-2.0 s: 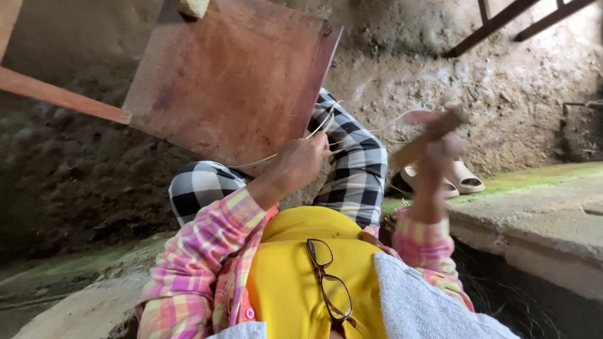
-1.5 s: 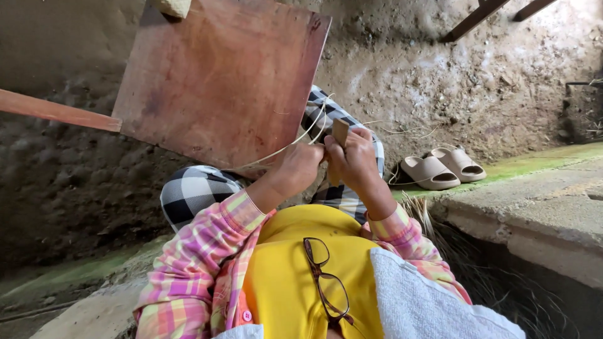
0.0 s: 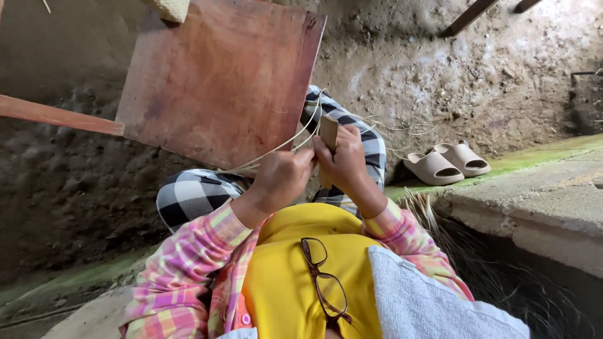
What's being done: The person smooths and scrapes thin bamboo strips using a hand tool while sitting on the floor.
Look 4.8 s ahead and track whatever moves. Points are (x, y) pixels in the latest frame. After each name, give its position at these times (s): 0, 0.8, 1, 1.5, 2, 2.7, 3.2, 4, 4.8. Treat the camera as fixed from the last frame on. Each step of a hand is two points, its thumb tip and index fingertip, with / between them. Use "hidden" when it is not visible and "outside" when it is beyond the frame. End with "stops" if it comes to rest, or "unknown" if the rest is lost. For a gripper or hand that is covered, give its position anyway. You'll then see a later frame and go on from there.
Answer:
flat wooden scraping tool: (327, 146) (434, 108) (404, 128) (349, 149) (342, 165) (336, 166) (326, 178) (326, 188) (364, 149)
bunch of thin bamboo strips: (297, 143) (280, 150) (303, 132) (313, 134) (320, 146) (316, 140) (312, 148) (318, 145) (304, 131)
left hand: (313, 161)/(307, 166) (280, 159)/(277, 166) (296, 139)/(302, 148) (324, 152)/(325, 140) (329, 131)/(330, 127) (322, 149)/(323, 148) (328, 141)/(327, 135) (338, 125)/(336, 119) (341, 149)/(337, 150)
right hand: (316, 135)/(321, 150) (422, 103)/(420, 112) (395, 128)/(382, 128) (329, 146)/(327, 153) (316, 162)/(317, 167) (313, 164)/(318, 170) (308, 170)/(315, 180) (308, 178)/(314, 188) (347, 139)/(353, 143)

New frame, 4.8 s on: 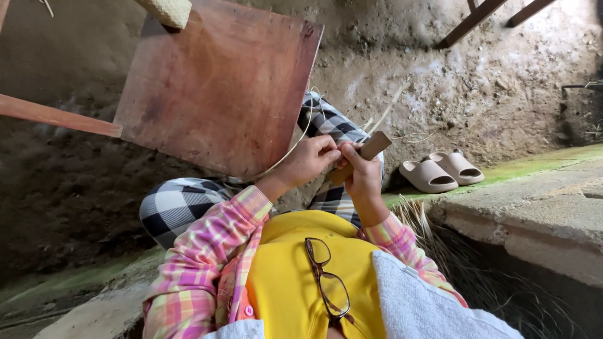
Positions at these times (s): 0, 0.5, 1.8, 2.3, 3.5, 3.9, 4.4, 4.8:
flat wooden scraping tool: (362, 155) (394, 151) (334, 140) (370, 115) (341, 130) (338, 144) (351, 115) (323, 137)
bunch of thin bamboo strips: (303, 137) (316, 172) (237, 137) (235, 141) (241, 125) (249, 118) (228, 139) (224, 141)
left hand: (340, 155)/(336, 156) (313, 174)/(310, 178) (316, 148)/(320, 146) (298, 147)/(293, 152) (288, 162)/(286, 168) (295, 165)/(296, 168) (279, 166)/(278, 168) (280, 148)/(275, 161)
right hand: (346, 144)/(351, 148) (393, 131)/(393, 140) (326, 128)/(329, 141) (364, 105)/(367, 114) (330, 121)/(340, 129) (328, 128)/(315, 137) (344, 108)/(350, 122) (318, 131)/(302, 129)

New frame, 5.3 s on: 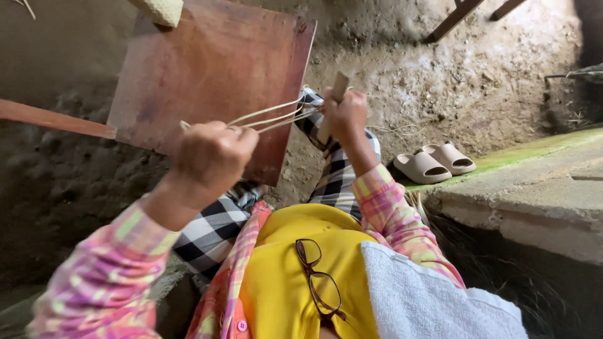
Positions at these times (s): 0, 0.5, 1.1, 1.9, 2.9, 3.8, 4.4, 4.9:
flat wooden scraping tool: (334, 104) (316, 118) (310, 137) (370, 93) (385, 96) (336, 99) (334, 127) (313, 120)
bunch of thin bamboo strips: (231, 124) (229, 92) (234, 113) (246, 131) (266, 140) (246, 131) (218, 124) (221, 125)
left hand: (237, 137)/(241, 142) (291, 140)/(284, 133) (291, 156)/(292, 165) (260, 170)/(262, 180) (302, 177)/(302, 187) (275, 192)/(265, 201) (262, 172)/(267, 160) (269, 175)/(271, 165)
right hand: (323, 99)/(325, 106) (303, 108)/(314, 127) (298, 133)/(310, 150) (358, 91)/(367, 104) (384, 81)/(374, 93) (327, 94)/(338, 106) (312, 113)/(317, 125) (301, 124)/(317, 135)

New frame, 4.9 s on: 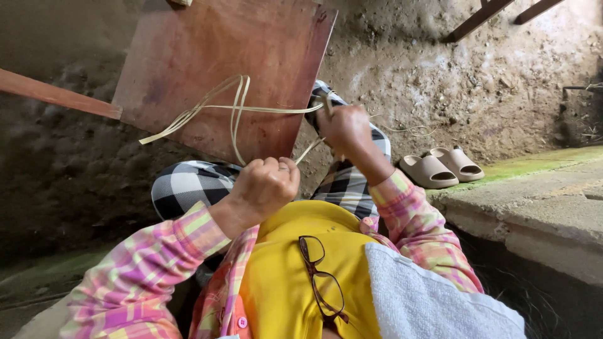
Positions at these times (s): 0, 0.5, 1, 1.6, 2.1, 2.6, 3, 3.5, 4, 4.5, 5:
flat wooden scraping tool: (330, 113) (373, 110) (349, 103) (323, 114) (332, 110) (432, 79) (374, 119) (345, 133) (407, 91) (337, 109) (334, 124)
bunch of thin bamboo strips: (237, 111) (244, 110) (247, 112) (246, 107) (272, 108) (260, 122) (267, 126) (282, 131) (270, 125) (259, 113) (239, 108)
left hand: (282, 167)/(286, 157) (284, 168)/(276, 173) (275, 168)/(262, 175) (292, 142)/(306, 121) (307, 148)/(303, 161) (264, 184)/(263, 191) (283, 162)/(286, 170) (303, 174)/(302, 178) (280, 188)/(272, 194) (282, 174)/(272, 185) (296, 153)/(289, 118)
right hand: (318, 116)/(333, 129) (371, 107)/(355, 107) (338, 96)/(348, 112) (315, 114)/(328, 124) (323, 106)/(335, 119) (421, 77)/(423, 95) (375, 105)/(367, 109) (335, 115)/(340, 125) (398, 82)/(392, 92) (326, 104)/(339, 119) (330, 111)/(340, 125)

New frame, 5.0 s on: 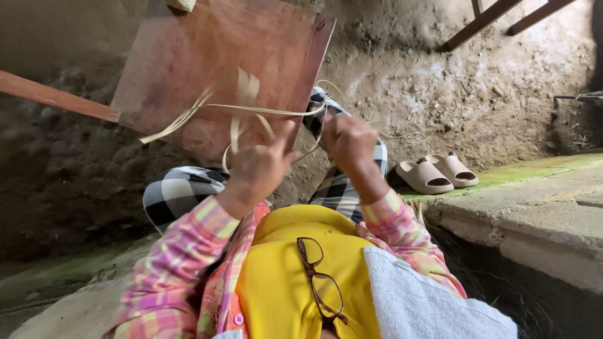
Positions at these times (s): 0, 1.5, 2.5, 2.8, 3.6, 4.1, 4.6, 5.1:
flat wooden scraping tool: (334, 130) (316, 175) (330, 141) (397, 106) (367, 158) (334, 169) (324, 169) (365, 124)
bunch of thin bamboo strips: (240, 113) (276, 136) (270, 124) (270, 132) (265, 123) (268, 124) (271, 129) (264, 131)
left hand: (295, 157)/(290, 123) (307, 175)/(306, 180) (303, 186)/(287, 196) (296, 218)/(282, 228) (293, 165)/(298, 136) (303, 183)/(315, 163) (310, 186)/(309, 188) (293, 203)/(285, 210)
right hand: (330, 117)/(339, 131) (316, 163)/(310, 161) (318, 137)/(328, 131) (394, 95)/(397, 111) (367, 145)/(343, 158) (320, 162)/(318, 174) (306, 158)/(320, 173) (356, 111)/(355, 129)

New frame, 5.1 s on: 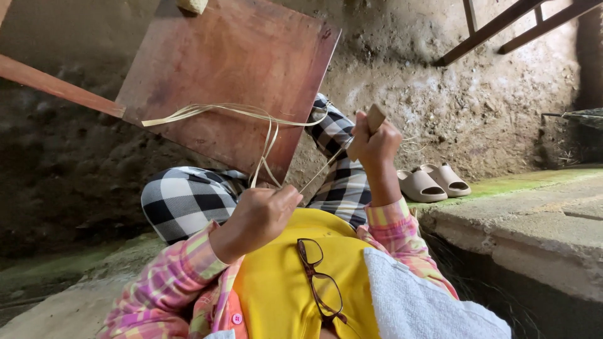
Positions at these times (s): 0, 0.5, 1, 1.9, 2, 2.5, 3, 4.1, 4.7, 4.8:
flat wooden scraping tool: (368, 127) (478, 120) (328, 158) (371, 120) (383, 118) (375, 141) (321, 133) (355, 152) (348, 165) (350, 166)
bunch of thin bamboo strips: (271, 129) (268, 129) (280, 128) (275, 134) (274, 134) (282, 127) (281, 125) (283, 124) (275, 123) (276, 124)
left hand: (298, 200)/(290, 206) (267, 177)/(269, 178) (306, 180)/(310, 181) (298, 199)/(291, 209) (293, 201)/(286, 211) (298, 173)/(300, 177) (307, 176)/(302, 184) (314, 169)/(320, 166) (332, 152)/(332, 149) (331, 149)/(331, 147)
right hand: (361, 114)/(358, 132) (481, 98)/(465, 99) (317, 157)/(309, 170) (361, 114)/(361, 130) (373, 113)/(372, 129) (380, 124)/(359, 130) (308, 132)/(322, 143) (341, 143)/(337, 144) (328, 166)/(332, 166) (329, 165)/(331, 166)

